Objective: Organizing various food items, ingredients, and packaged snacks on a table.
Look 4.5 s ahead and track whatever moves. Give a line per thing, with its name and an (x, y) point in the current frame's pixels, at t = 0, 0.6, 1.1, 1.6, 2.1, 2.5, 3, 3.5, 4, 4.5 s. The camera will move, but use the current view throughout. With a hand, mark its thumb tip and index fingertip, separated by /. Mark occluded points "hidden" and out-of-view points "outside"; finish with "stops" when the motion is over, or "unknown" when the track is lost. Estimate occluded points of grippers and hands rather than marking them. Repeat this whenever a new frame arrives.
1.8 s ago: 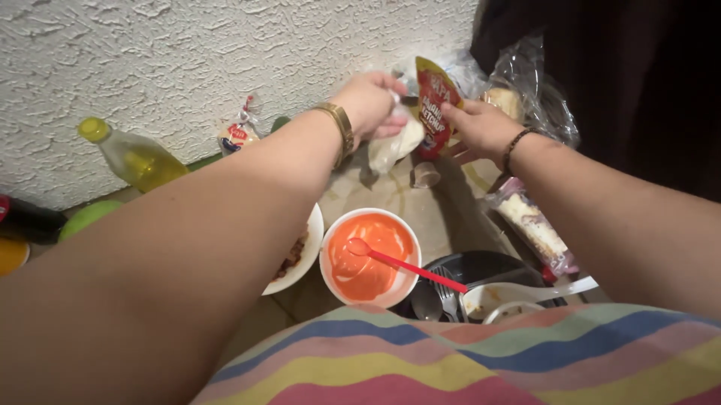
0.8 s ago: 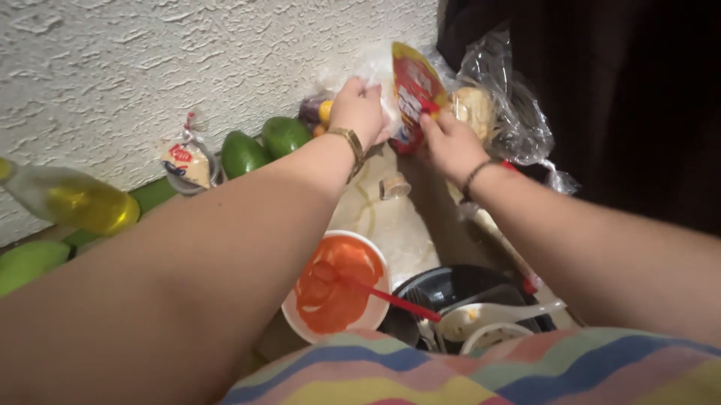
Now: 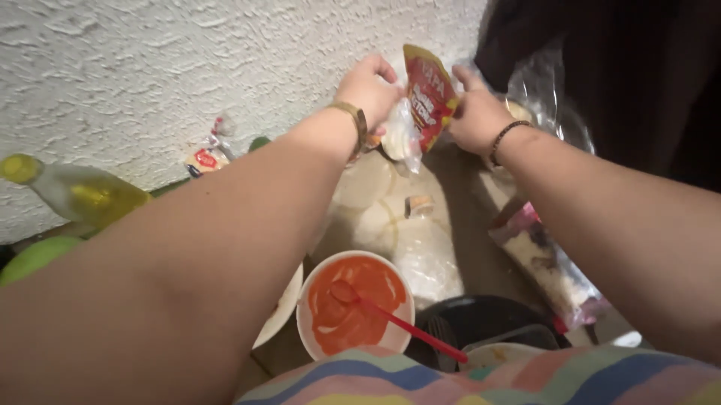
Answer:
red banana ketchup pouch: (428, 97) (450, 75) (450, 75) (441, 74) stops
small clear bag of white mayonnaise: (400, 135) (406, 98) (421, 82) (416, 116) stops
clear bag of tomatoes and onions: (373, 138) (373, 138) (373, 138) (373, 138) (381, 133) (392, 139) (380, 132) stops
crumpled translucent plastic bag: (464, 74) (499, 57) (480, 95) stops
small lidded plastic sauce cup: (419, 206) (419, 206) (419, 206) (419, 206) (419, 206) (419, 206) (433, 214) (368, 222) (265, 327) outside
left hand: (407, 96)/(390, 73) (440, 149)/(386, 92) (441, 125)/(403, 70) (406, 92)/(406, 69) (367, 115)/(358, 88) (386, 152)/(385, 116) (379, 157)/(366, 113) (372, 233)/(364, 211) (261, 342)/(257, 294) outside
right hand: (444, 122)/(437, 100) (508, 79)/(506, 72) (447, 142)/(457, 114) (427, 126)/(432, 112) (430, 142)/(430, 137) (427, 143)/(423, 144) (439, 205)/(441, 176) (375, 205)/(373, 203) (274, 326)/(258, 301) outside

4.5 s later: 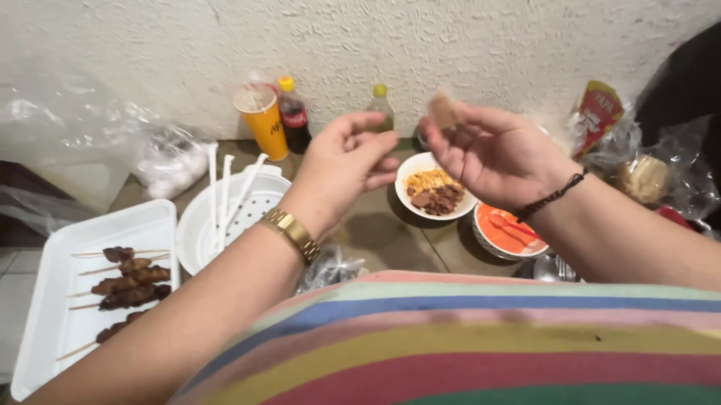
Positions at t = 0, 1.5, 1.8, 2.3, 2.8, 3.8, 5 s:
small lidded plastic sauce cup: (443, 111) (416, 148) (437, 139) (444, 146) (441, 149) (443, 137) (443, 137)
small wrapped cheese packet: hidden (448, 133) (463, 124) (458, 132) (448, 119) stops
white bowl of egg and meat: (435, 189) (435, 189) (435, 189) (435, 189) (435, 189) (446, 192) (449, 187)
red and clear wrapped cake slice: (678, 219) (678, 219) (678, 219) (678, 219) (678, 219) (678, 219) (661, 257)
left hand: (398, 137)/(390, 115) (418, 154)/(415, 155) (438, 144)/(432, 144) (439, 151)/(433, 147) (444, 155)/(440, 155) (432, 163)/(421, 154) (470, 198)/(474, 204)
right hand: (468, 103)/(445, 109) (437, 157)/(436, 151) (461, 145)/(457, 141) (459, 150)/(452, 145) (464, 136)/(451, 130) (481, 178)/(478, 164) (659, 269)/(680, 243)

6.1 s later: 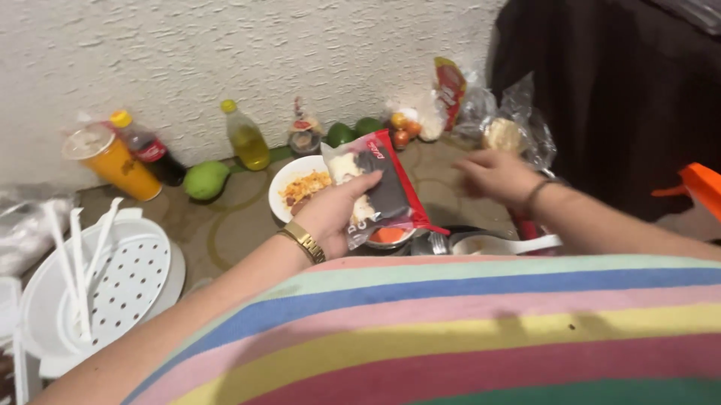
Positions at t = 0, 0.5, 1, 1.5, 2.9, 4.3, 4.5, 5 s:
red and clear wrapped cake slice: (374, 189) (297, 219) (284, 182) (189, 106) outside outside (46, 184) (74, 155)
red and clear wrapped cake slice: (530, 228) (524, 189) (510, 140) (401, 65) outside (30, 236) (18, 263) outside
left hand: (380, 174)/(390, 177) (270, 196)/(294, 205) (222, 154)/(276, 173) (49, 7)/(186, 58) outside outside/(12, 116) outside/(73, 132) (33, 98)/(112, 142)
right hand: (460, 167)/(455, 175) (505, 208)/(522, 188) (504, 123)/(503, 131) outside/(391, 3) (91, 121)/(122, 140) (169, 125)/(123, 139) (147, 128)/(105, 136) (133, 139)/(111, 155)

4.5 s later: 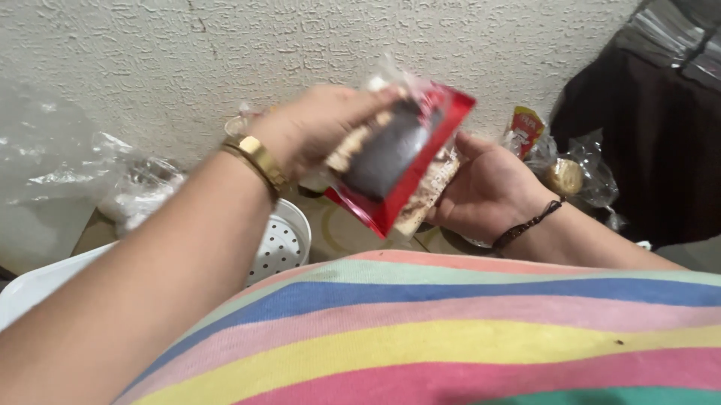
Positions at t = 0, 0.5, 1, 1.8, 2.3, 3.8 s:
red and clear wrapped cake slice: (394, 152) (404, 138) (359, 114) (446, 150) (462, 158) (499, 165)
red and clear wrapped cake slice: (428, 189) (430, 189) (512, 105) (520, 114) (495, 110) (539, 108)
left hand: (393, 90)/(398, 124) (394, 98)/(408, 136) (353, 72)/(346, 47) (522, 9)/(495, 75) (453, 53)/(444, 85) (502, 71)/(480, 112)
right hand: (453, 127)/(409, 131) (472, 128)/(438, 139) (563, 70)/(491, 83) (567, 51)/(507, 82) (558, 101)/(512, 116) (586, 153)/(550, 165)

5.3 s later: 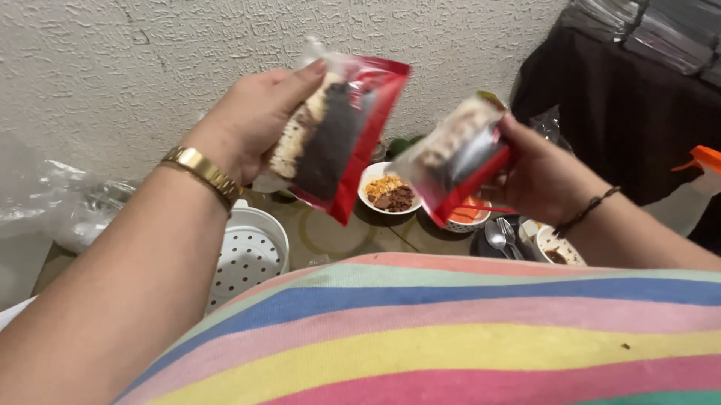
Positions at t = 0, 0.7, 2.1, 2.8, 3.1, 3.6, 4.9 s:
bowl of orange sauce with red spoon: (466, 213) (466, 213) (466, 213) (466, 213) (466, 213) (466, 213) (405, 193)
red and clear wrapped cake slice: (336, 133) (364, 104) (595, 182) (445, 247) (420, 240) (403, 248) (397, 266)
red and clear wrapped cake slice: (456, 161) (443, 179) (583, 220) (496, 246) (464, 256) (416, 271) (429, 279)
black plate stacked with cutlery and dirty bowl: (524, 243) (524, 243) (532, 262) (487, 263) (465, 247) stops
left hand: (318, 64)/(327, 90) (350, 33)/(378, 57) (435, 184)/(453, 194) (369, 239)/(382, 255) (351, 228)/(368, 250) (332, 241)/(353, 252) (326, 265)/(346, 264)
right hand: (506, 112)/(477, 129) (491, 122)/(456, 144) (596, 263)/(593, 268) (535, 278)/(527, 271) (526, 287)/(518, 285) (547, 217)/(539, 223) (419, 192)/(414, 203)

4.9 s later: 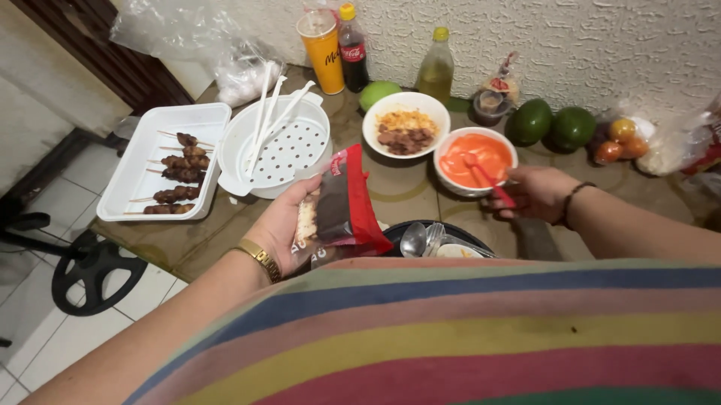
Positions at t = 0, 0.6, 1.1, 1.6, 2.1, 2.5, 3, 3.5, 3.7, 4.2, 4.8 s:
bowl of orange sauce with red spoon: (475, 161) (475, 163) (476, 166) (457, 166) stops
red and clear wrapped cake slice: (340, 207) (564, 156) (598, 187) (562, 189) (553, 196) (553, 196) (553, 196) (553, 196) (553, 196) (553, 196) hidden
red and clear wrapped cake slice: (366, 240) (572, 206) (594, 221) (553, 225) (563, 221) (563, 221) (563, 221) (563, 221) (563, 221) (563, 221) hidden
bread bun in clear plastic bag: outside outside outside outside outside outside (635, 188) (477, 98) (427, 140) (282, 207) (188, 142)
left hand: (315, 178)/(338, 188) (525, 114)/(466, 120) (487, 162)/(481, 173) (425, 174)/(422, 183) (412, 181)/(414, 191) (410, 176)/(410, 187) (485, 165)/(484, 171) (487, 52)/(536, 110) (451, 87)/(493, 156) (377, 164)/(400, 177) (286, 123)/(315, 80)
right hand: (507, 172)/(496, 182) (550, 154)/(515, 164) (589, 195)/(586, 193) (580, 189)/(580, 189) (706, 234)/outside (659, 255)/(673, 247) outside outside/(710, 83) (708, 116)/(668, 119) (393, 186)/(387, 191) (337, 74)/(341, 68)

